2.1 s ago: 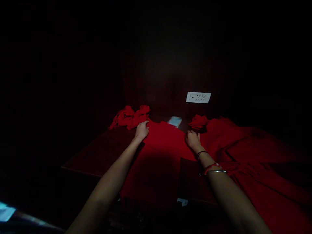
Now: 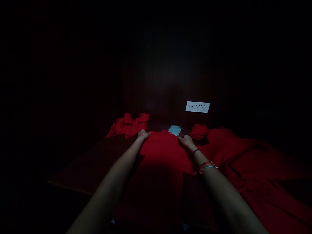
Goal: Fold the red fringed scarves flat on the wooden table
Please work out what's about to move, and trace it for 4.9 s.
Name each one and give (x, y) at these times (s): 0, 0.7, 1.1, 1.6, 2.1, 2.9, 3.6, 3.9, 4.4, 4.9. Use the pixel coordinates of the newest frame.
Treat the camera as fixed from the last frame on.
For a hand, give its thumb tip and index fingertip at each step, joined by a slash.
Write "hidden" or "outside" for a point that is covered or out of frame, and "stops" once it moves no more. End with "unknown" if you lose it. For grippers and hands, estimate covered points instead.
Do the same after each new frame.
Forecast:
red fringed scarf: (163, 159) (164, 157) (163, 156) (161, 161) (164, 163) (169, 164) (167, 160) (165, 160) (172, 160) (175, 159)
left hand: (150, 133)/(147, 132) (148, 130)/(147, 126) (149, 131)/(147, 129) (156, 154)/(153, 145) (167, 151)/(165, 143) (167, 153)/(165, 145) (152, 143)/(144, 135) (152, 144)/(146, 138) (170, 156)/(165, 143) (166, 164)/(165, 141)
right hand: (178, 139)/(180, 141) (179, 136)/(179, 135) (178, 136)/(179, 134) (170, 155)/(171, 147) (169, 151)/(171, 143) (175, 158)/(175, 150) (183, 150)/(186, 146) (178, 153)/(183, 149) (196, 148)/(195, 140) (206, 138)/(206, 141)

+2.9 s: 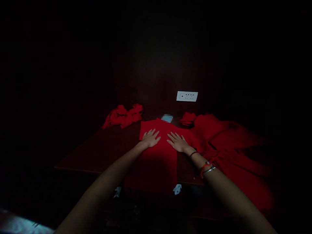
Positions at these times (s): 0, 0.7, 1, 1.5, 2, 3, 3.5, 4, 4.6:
red fringed scarf: (162, 147) (161, 143) (159, 143) (165, 143) (167, 142) (163, 145) stops
left hand: (161, 137)/(159, 131) (146, 130)/(139, 124) (146, 131)/(141, 127) (163, 140)/(158, 130) (160, 146)/(158, 128) (159, 144)/(158, 130) (147, 141)/(153, 133) (151, 138)/(156, 133) (155, 140)/(160, 135)
right hand: (167, 141)/(168, 135) (174, 134)/(177, 131) (170, 137)/(174, 134) (185, 132)/(184, 125) (193, 122)/(193, 125) (170, 137)/(170, 130) (166, 142)/(166, 133) (169, 143)/(168, 144) (173, 142)/(170, 142)

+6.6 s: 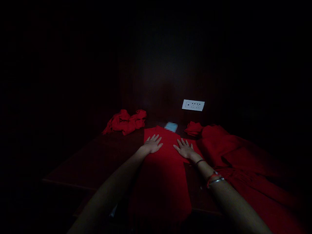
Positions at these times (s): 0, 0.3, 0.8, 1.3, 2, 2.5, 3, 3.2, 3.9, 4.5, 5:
red fringed scarf: (167, 156) (165, 157) (167, 157) (163, 157) (167, 153) (165, 153) (163, 157) (163, 158) (165, 157) (160, 158) (157, 158)
left hand: (163, 144)/(161, 138) (160, 143)/(159, 137) (159, 143)/(159, 137) (159, 145)/(158, 138) (154, 135)/(153, 131) (157, 142)/(157, 135) (155, 142)/(157, 137) (157, 146)/(157, 140) (161, 145)/(159, 138) (155, 147)/(154, 139) (147, 142)/(144, 135)
right hand: (174, 145)/(178, 140) (162, 144)/(162, 138) (208, 153)/(206, 145) (163, 144)/(164, 139) (180, 130)/(180, 130) (173, 140)/(173, 135) unknown

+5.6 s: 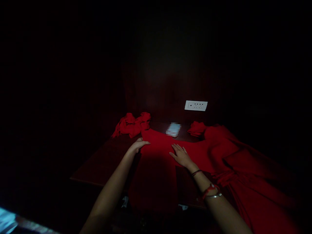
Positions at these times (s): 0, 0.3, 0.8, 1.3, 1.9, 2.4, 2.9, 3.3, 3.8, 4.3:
red fringed scarf: (161, 156) (161, 155) (168, 142) (175, 141) (181, 144) (188, 140) (195, 157) (196, 157) (212, 163) (227, 169)
left hand: (150, 143)/(150, 140) (156, 131)/(155, 122) (170, 119)/(169, 100) (171, 118)/(167, 99) (181, 124)/(181, 101) (187, 120)/(186, 97) (188, 138)/(192, 125) (176, 132)/(174, 120) (206, 151)/(205, 143) (199, 135)/(201, 133)
right hand: (169, 152)/(171, 145) (175, 142)/(175, 140) (185, 129)/(181, 126) (197, 118)/(194, 109) (201, 125)/(210, 105) (203, 113)/(219, 88) (213, 133)/(212, 132) (217, 130)/(214, 129) unknown

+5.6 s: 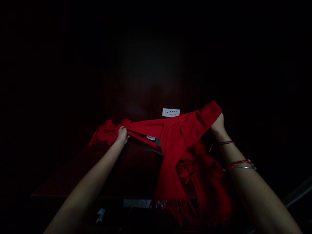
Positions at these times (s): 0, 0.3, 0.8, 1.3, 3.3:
red fringed scarf: (175, 136) (185, 152) (183, 130) (183, 136) (146, 159)
left hand: (130, 128)/(131, 124) (153, 153)/(152, 147) (124, 132)/(124, 128) (105, 129)/(110, 126) (140, 146)/(137, 140)
right hand: (204, 111)/(206, 110) (195, 104)/(201, 107) (214, 93)/(219, 94) (202, 95)/(209, 92) unknown

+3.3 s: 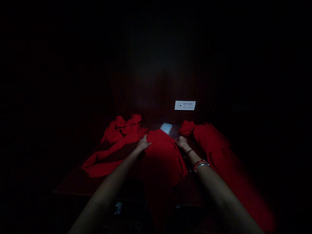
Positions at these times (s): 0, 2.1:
left hand: (151, 142)/(148, 136) (156, 149)/(153, 153)

